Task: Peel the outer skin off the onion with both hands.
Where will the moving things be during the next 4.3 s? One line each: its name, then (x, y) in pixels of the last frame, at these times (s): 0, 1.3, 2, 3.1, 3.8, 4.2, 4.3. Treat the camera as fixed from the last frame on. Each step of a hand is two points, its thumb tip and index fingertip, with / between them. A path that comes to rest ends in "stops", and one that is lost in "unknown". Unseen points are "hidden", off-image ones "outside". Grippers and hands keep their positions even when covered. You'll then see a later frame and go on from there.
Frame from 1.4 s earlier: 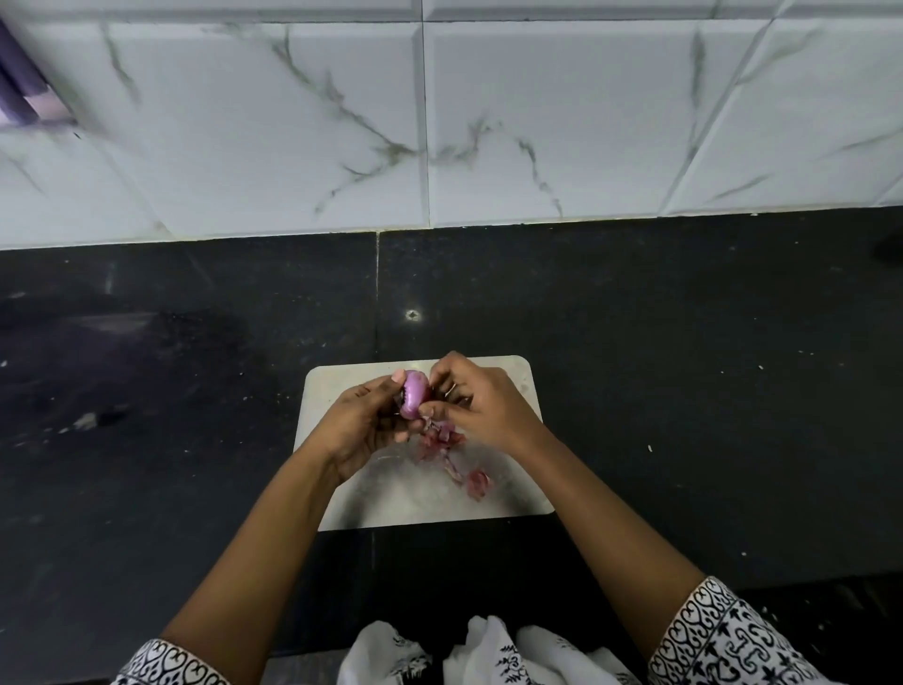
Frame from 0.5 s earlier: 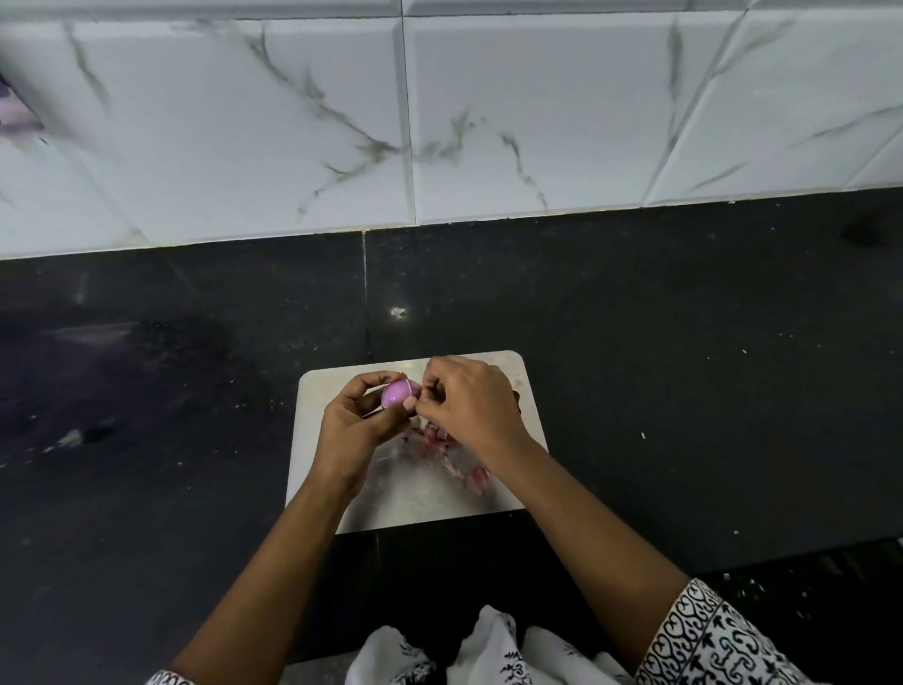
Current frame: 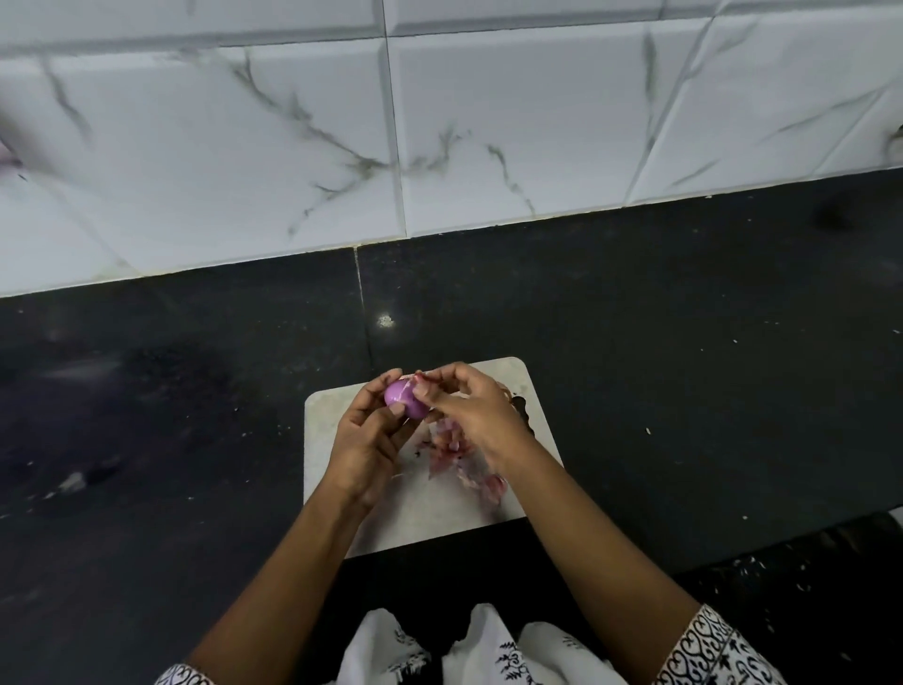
small red onion: (406, 397) (396, 385) (386, 399) (408, 400) stops
left hand: (403, 406)/(404, 376) (405, 399)/(395, 366) (370, 385)/(412, 393) (423, 423)/(409, 375) (429, 420)/(410, 379) (406, 409)/(419, 380) (401, 412)/(421, 384)
right hand: (415, 381)/(421, 383) (422, 383)/(420, 378) (463, 400)/(451, 393) (424, 387)/(421, 389) (433, 385)/(432, 387) (456, 397)/(453, 402) (457, 398)/(456, 403)

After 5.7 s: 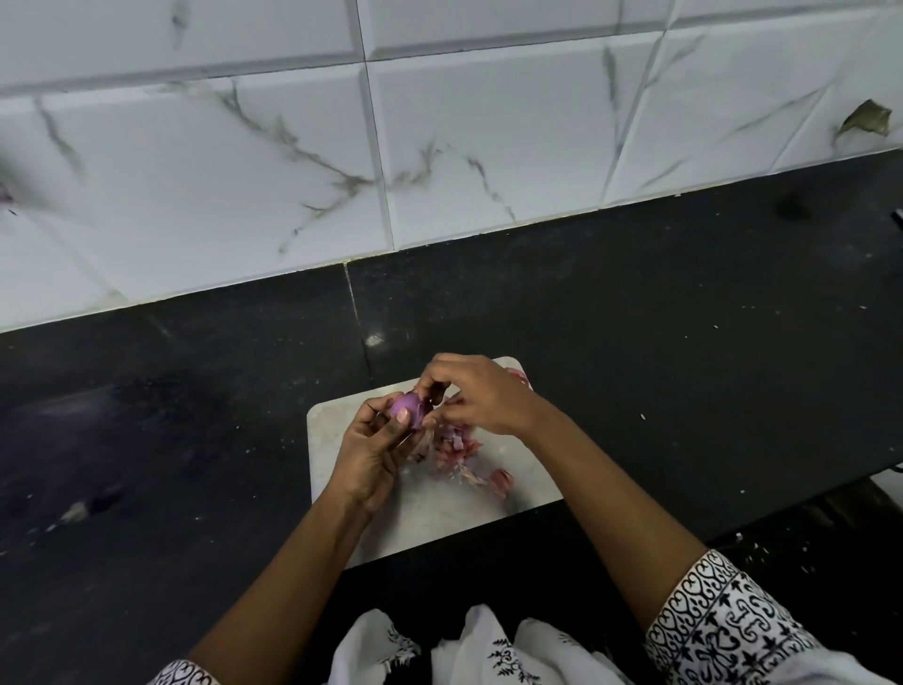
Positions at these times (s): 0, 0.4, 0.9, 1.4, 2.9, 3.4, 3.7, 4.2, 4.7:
small red onion: (408, 411) (405, 406) (396, 408) (414, 401) (406, 389) (402, 384) (402, 389) (406, 400) (411, 403)
left hand: (414, 418)/(409, 400) (396, 394)/(412, 400) (383, 401)/(410, 409) (401, 389)/(420, 402) (400, 395)/(413, 391) (408, 387)/(414, 378) (403, 389)/(409, 384) (412, 413)/(416, 386) (422, 424)/(415, 384)
right hand: (422, 421)/(421, 399) (427, 424)/(428, 420) (430, 423)/(437, 388) (431, 409)/(438, 406) (426, 392)/(427, 381) (422, 388)/(430, 388) (443, 374)/(441, 379) (420, 387)/(423, 379) (464, 396)/(458, 400)

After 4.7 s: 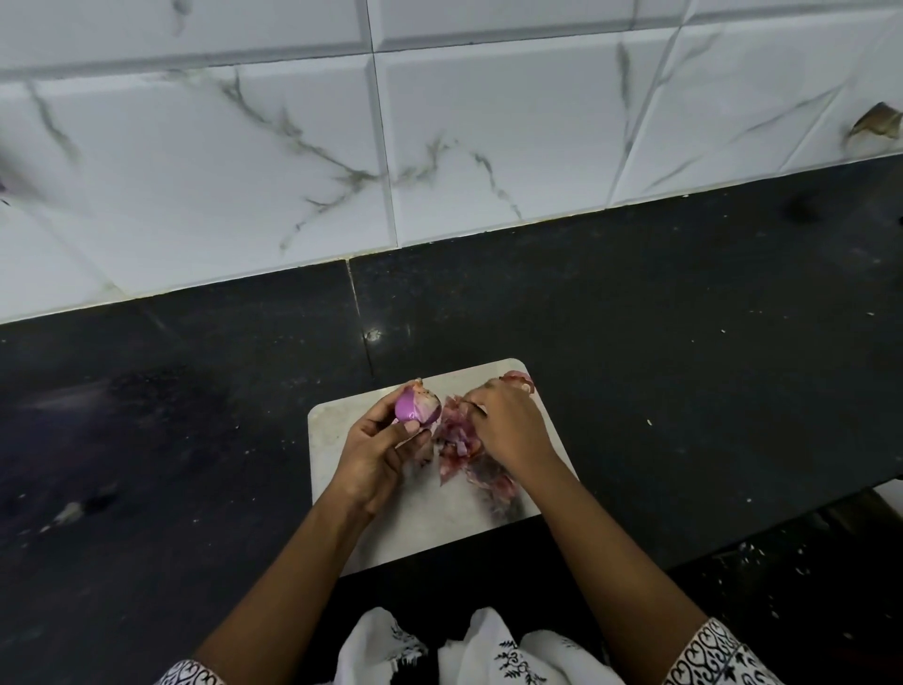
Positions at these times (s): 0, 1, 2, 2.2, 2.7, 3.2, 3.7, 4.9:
left hand: (427, 429)/(420, 388) (429, 421)/(419, 388) (425, 413)/(428, 391) (420, 420)/(430, 397) (394, 394)/(419, 394) (400, 388)/(429, 402) (409, 390)/(436, 414) (401, 389)/(421, 416)
right hand: (469, 400)/(462, 403) (442, 388)/(436, 375) (440, 405)/(439, 396) (443, 406)/(442, 402) (460, 413)/(462, 407) (438, 416)/(424, 383) (433, 429)/(435, 403) (476, 420)/(449, 409)

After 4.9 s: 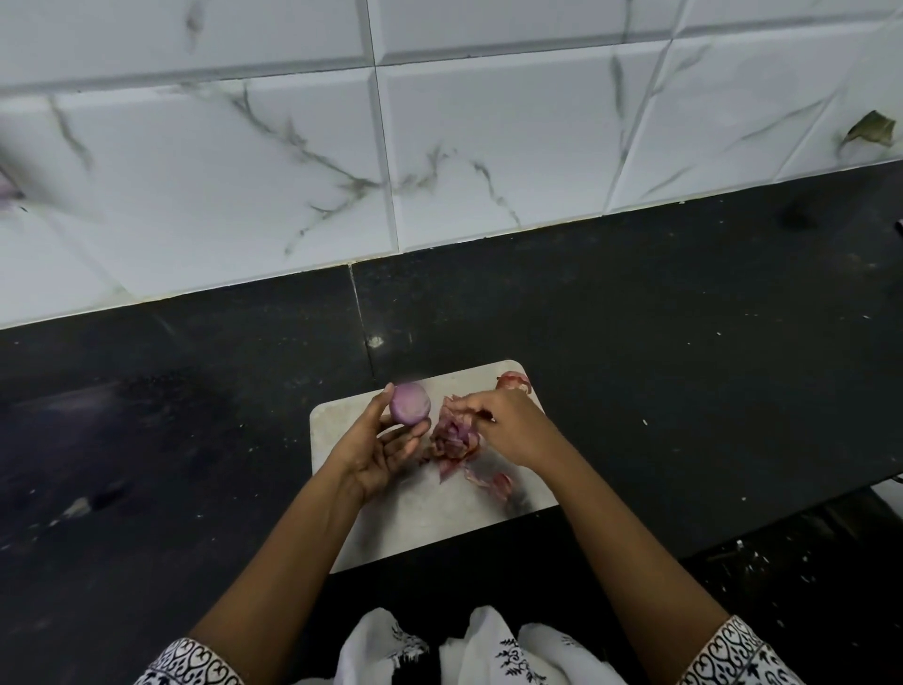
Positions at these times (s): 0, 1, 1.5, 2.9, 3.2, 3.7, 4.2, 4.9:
small red onion: (409, 404) (423, 419) (422, 406) (406, 392) (409, 401) (417, 404) stops
left hand: (400, 388)/(420, 415) (424, 422)/(433, 389) (422, 417)/(427, 378) (418, 405)/(408, 370) (408, 404)/(407, 380) (407, 385)/(421, 382) (400, 383)/(429, 390) (406, 398)/(427, 372)
right hand: (473, 418)/(447, 407) (419, 440)/(428, 397) (420, 426)/(428, 393) (417, 402)/(419, 399) (453, 410)/(453, 406) (421, 419)/(412, 385) (419, 417)/(412, 381) (416, 417)/(424, 376)

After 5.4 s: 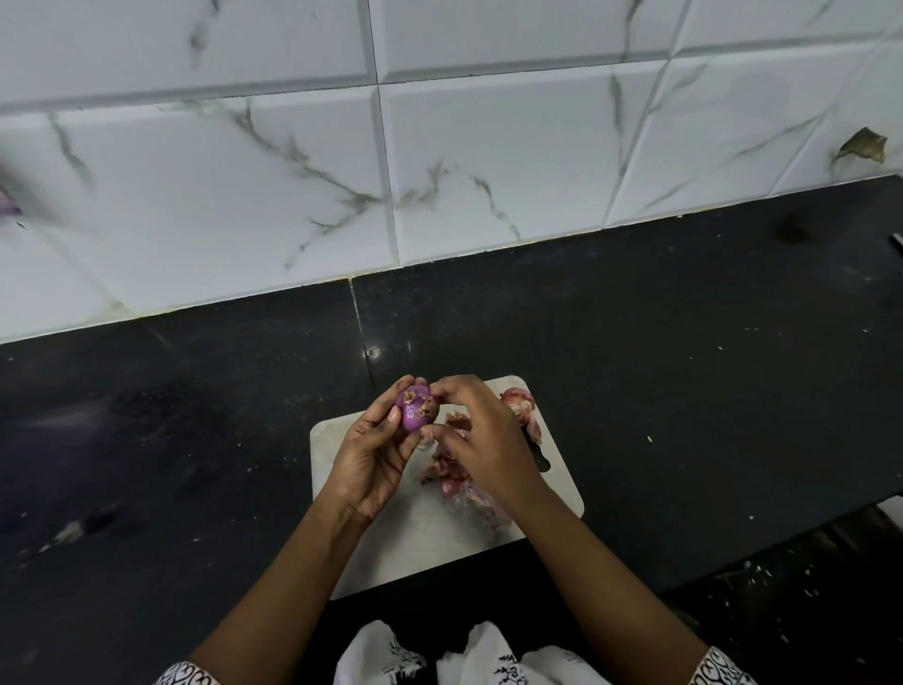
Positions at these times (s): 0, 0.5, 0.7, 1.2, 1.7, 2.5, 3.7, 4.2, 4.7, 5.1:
small red onion: (416, 407) (415, 407) (414, 407) (417, 407) (414, 408) (421, 428) (439, 414) (434, 413) (430, 408) (433, 418)
left hand: (409, 414)/(421, 379) (404, 411)/(418, 380) (403, 414)/(419, 385) (409, 408)/(420, 384) (393, 395)/(428, 403) (402, 387)/(435, 426) (422, 388)/(467, 411) (422, 391)/(463, 405) (408, 386)/(451, 407) (413, 396)/(456, 419)
right hand: (423, 423)/(429, 392) (421, 419)/(425, 388) (424, 421)/(434, 416) (431, 408)/(431, 403) (454, 429)/(458, 425) (428, 445)/(426, 404) (429, 434)/(451, 407) (440, 420)/(453, 406) (451, 402)/(448, 386) (455, 404)/(455, 402)

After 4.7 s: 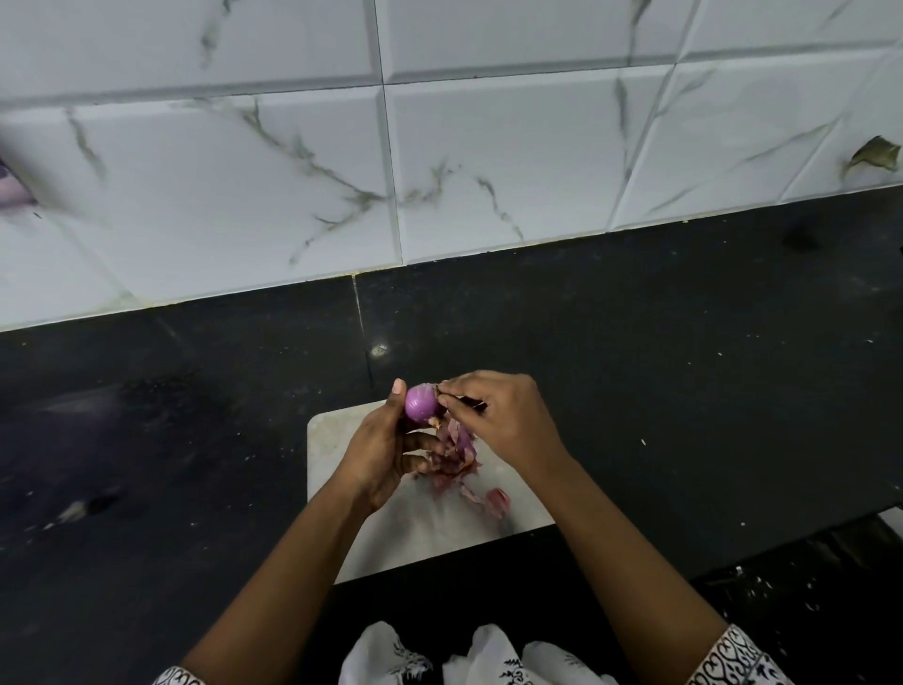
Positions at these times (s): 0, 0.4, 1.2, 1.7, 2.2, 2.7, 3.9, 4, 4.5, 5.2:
left hand: (401, 380)/(443, 402) (405, 390)/(447, 414) (412, 385)/(449, 418) (409, 374)/(450, 420) (407, 372)/(430, 423) (410, 379)/(435, 421) (395, 383)/(436, 417) (394, 381)/(433, 411) (398, 379)/(443, 397) (404, 385)/(436, 436)
right hand: (443, 398)/(440, 382) (447, 400)/(447, 398) (433, 405)/(434, 395) (427, 430)/(427, 385) (430, 408)/(433, 388) (431, 399)/(433, 396) (433, 430)/(423, 396) (425, 425)/(417, 390) (432, 411)/(429, 385) (429, 417)/(439, 409)

